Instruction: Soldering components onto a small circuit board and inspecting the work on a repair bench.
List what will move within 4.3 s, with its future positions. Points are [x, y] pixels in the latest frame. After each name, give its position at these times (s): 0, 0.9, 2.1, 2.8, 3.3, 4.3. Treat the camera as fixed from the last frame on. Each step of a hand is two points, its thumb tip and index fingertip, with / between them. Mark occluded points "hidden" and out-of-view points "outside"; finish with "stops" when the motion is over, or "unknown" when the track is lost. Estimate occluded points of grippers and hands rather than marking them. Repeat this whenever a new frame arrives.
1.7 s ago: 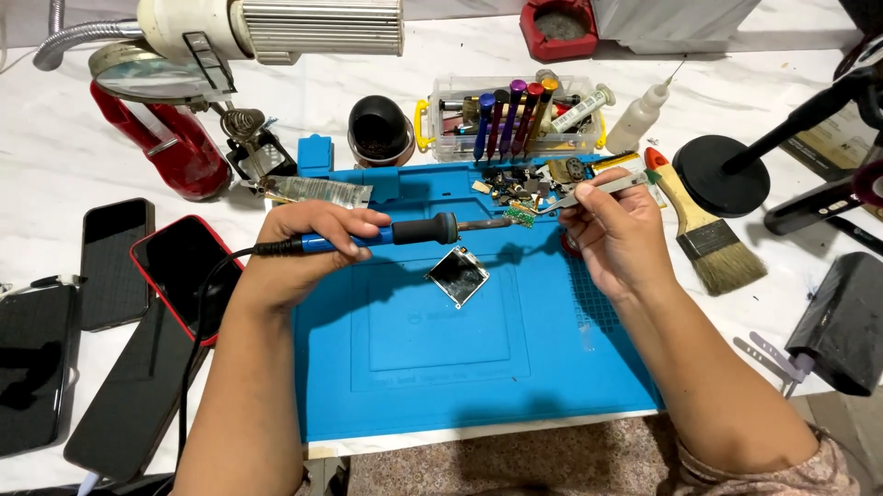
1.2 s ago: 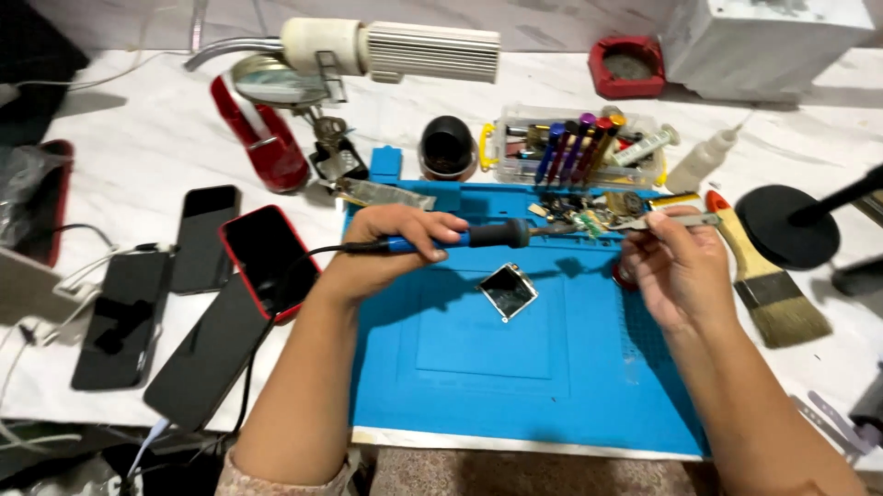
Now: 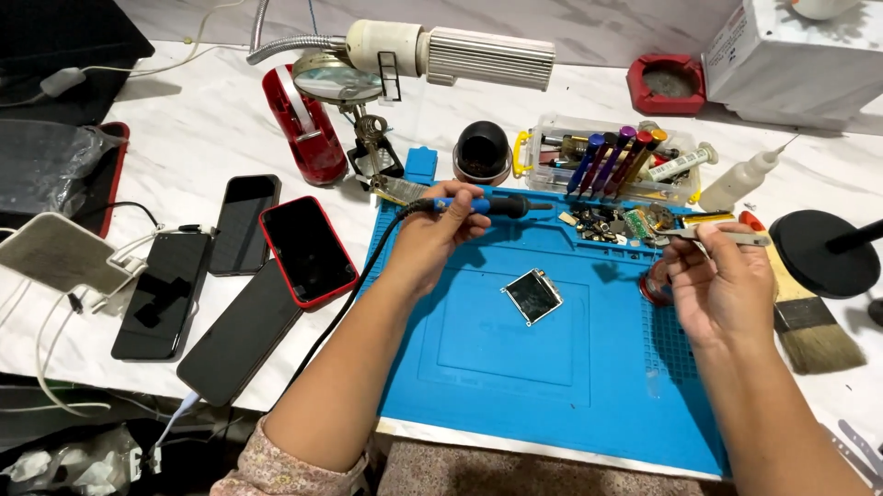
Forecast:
blue and black soldering iron: [491, 205] [503, 204] [525, 229] [527, 230] [518, 226] [516, 221]
left hand: [468, 192]/[480, 195] [484, 205]/[477, 197] [511, 247]/[500, 225] [514, 253]/[503, 232] [501, 238]/[491, 218] [503, 242]/[492, 223]

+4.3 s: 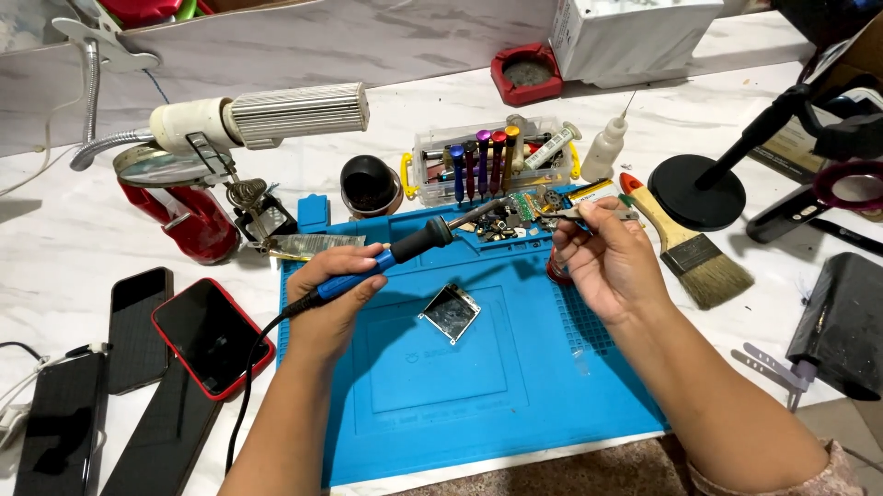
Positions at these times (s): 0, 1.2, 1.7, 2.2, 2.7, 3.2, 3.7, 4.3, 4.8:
blue and black soldering iron: [397, 252] [367, 244] [357, 243] [370, 240] [365, 237] [355, 238] [337, 241] stops
metal tweezers: [590, 215] [453, 212] [372, 231] [583, 199] [574, 221] [578, 220] [584, 217] [576, 226] [567, 230]
small green circuit board: [524, 207] [330, 233] [207, 271] [500, 195] [497, 221] [500, 222] [504, 222] [494, 230] [491, 236]
left hand: [390, 276]/[374, 261] [365, 253]/[349, 238] [360, 253]/[344, 237] [365, 252]/[351, 237] [344, 243]/[339, 235] [322, 237]/[326, 236] [295, 232]/[309, 238] [286, 235]/[304, 244] [285, 240]/[306, 245]
right hand: [584, 208]/[593, 208] [439, 206]/[454, 198] [353, 227]/[377, 222] [569, 191]/[583, 192] [558, 215]/[575, 218] [560, 215]/[576, 214] [566, 214]/[581, 213] [552, 222]/[568, 226] [549, 225]/[564, 229]

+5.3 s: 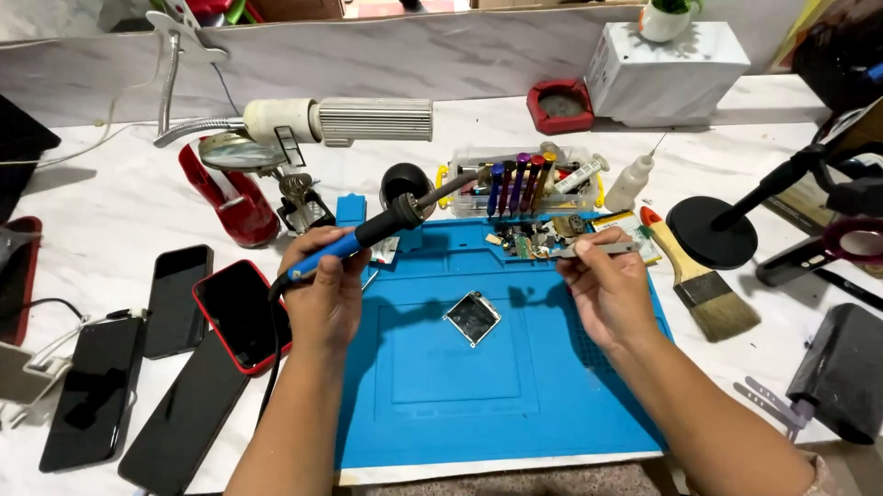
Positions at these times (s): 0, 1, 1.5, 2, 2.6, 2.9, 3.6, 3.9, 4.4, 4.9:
blue and black soldering iron: [367, 234] [377, 253] [382, 253] stops
left hand: [330, 253]/[335, 238] [331, 240]/[355, 247] [339, 239]/[362, 246] [346, 237]/[364, 247] stops

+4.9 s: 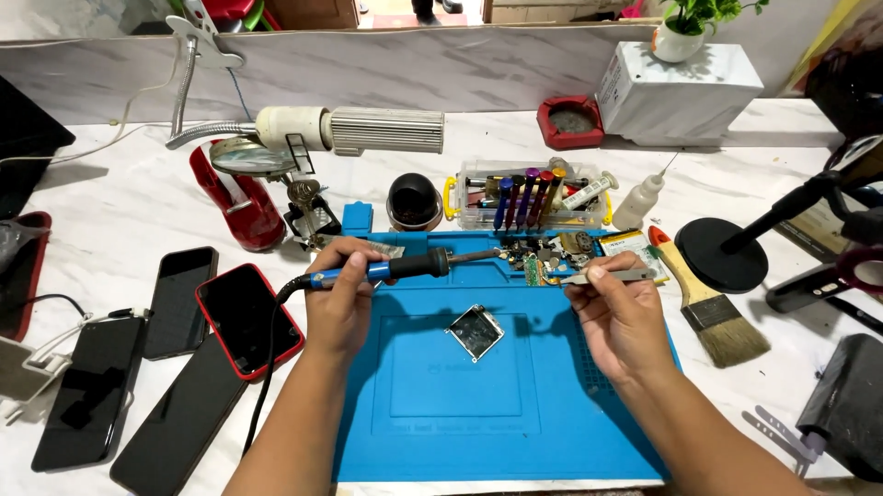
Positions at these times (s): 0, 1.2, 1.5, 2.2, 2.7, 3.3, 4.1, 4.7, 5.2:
blue and black soldering iron: [395, 267] [395, 273] [400, 277] [411, 282] stops
metal tweezers: [607, 277] [604, 277] [606, 277] [621, 275] [624, 277] stops
left hand: [358, 251]/[372, 259] [371, 262]/[374, 262] [377, 267]/[377, 267] [399, 279]/[387, 277] stops
right hand: [592, 271]/[606, 273] [591, 270]/[603, 273] [590, 269]/[605, 273] [607, 265]/[623, 269] stops

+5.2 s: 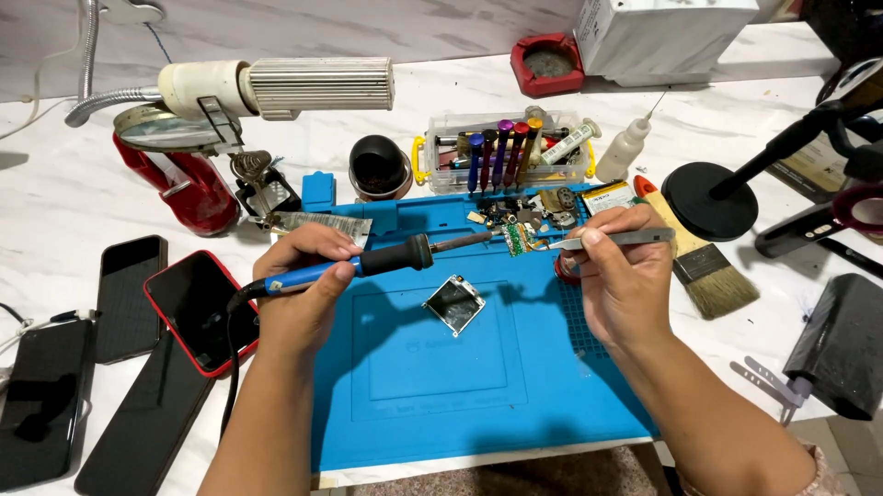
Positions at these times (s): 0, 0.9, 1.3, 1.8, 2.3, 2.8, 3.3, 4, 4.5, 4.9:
blue and black soldering iron: [367, 262] [370, 261] [376, 265] [371, 264] [376, 262] [386, 268] [387, 270] [386, 267] [382, 259] [392, 272]
small green circuit board: [517, 240] [520, 238] [520, 239] [522, 239] [528, 236] [531, 235] stops
left hand: [352, 260]/[339, 257] [356, 258]/[344, 257] [365, 262]/[352, 260] [357, 261]/[345, 259] [372, 273]/[349, 264] [383, 283]/[359, 273] [388, 294]/[365, 280] [386, 289]/[365, 280] [379, 282]/[360, 275] [391, 297]/[369, 287]

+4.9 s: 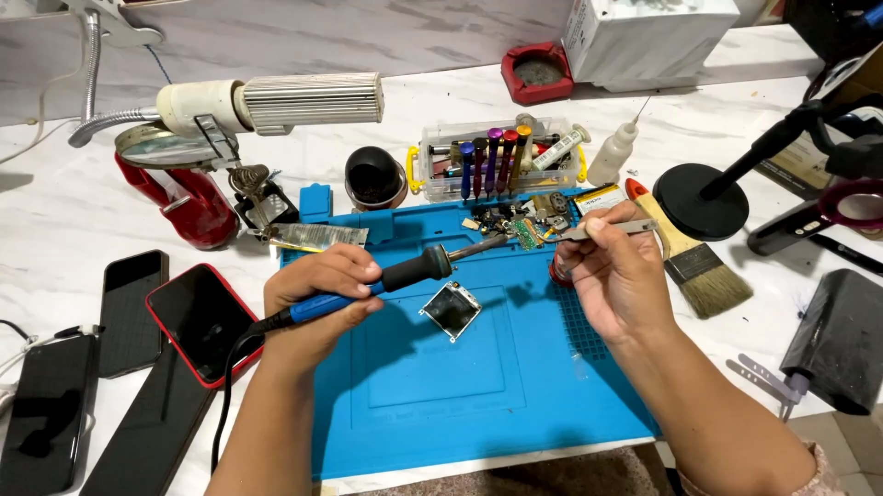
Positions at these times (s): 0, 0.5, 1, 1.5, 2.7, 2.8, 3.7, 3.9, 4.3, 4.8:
blue and black soldering iron: [388, 278] [384, 276] [387, 278] [386, 280] [376, 271] [376, 271] [362, 260] [369, 264] [335, 277] [341, 278]
metal tweezers: [603, 229] [604, 229] [604, 228] [604, 228] [604, 227] [606, 227] [556, 252] [516, 272] [511, 272] [509, 281]
small green circuit board: [527, 234] [528, 233] [528, 232] [529, 231] [528, 232] [528, 232] [479, 271] [454, 303] stops
left hand: [387, 302]/[366, 293] [381, 296]/[362, 290] [383, 299]/[367, 296] [383, 304]/[368, 301] [374, 294]/[354, 287] [374, 293]/[355, 288] [363, 280]/[339, 270] [366, 281]/[345, 268] [312, 274]/[314, 267] [341, 284]/[326, 269]
right hand: [592, 223]/[605, 224] [595, 222]/[608, 223] [593, 222]/[606, 224] [595, 220]/[607, 221] [596, 219]/[611, 221] [596, 219]/[611, 221] [533, 247]/[554, 250] [495, 272]/[509, 274] [493, 272]/[502, 274] [489, 282]/[501, 286]

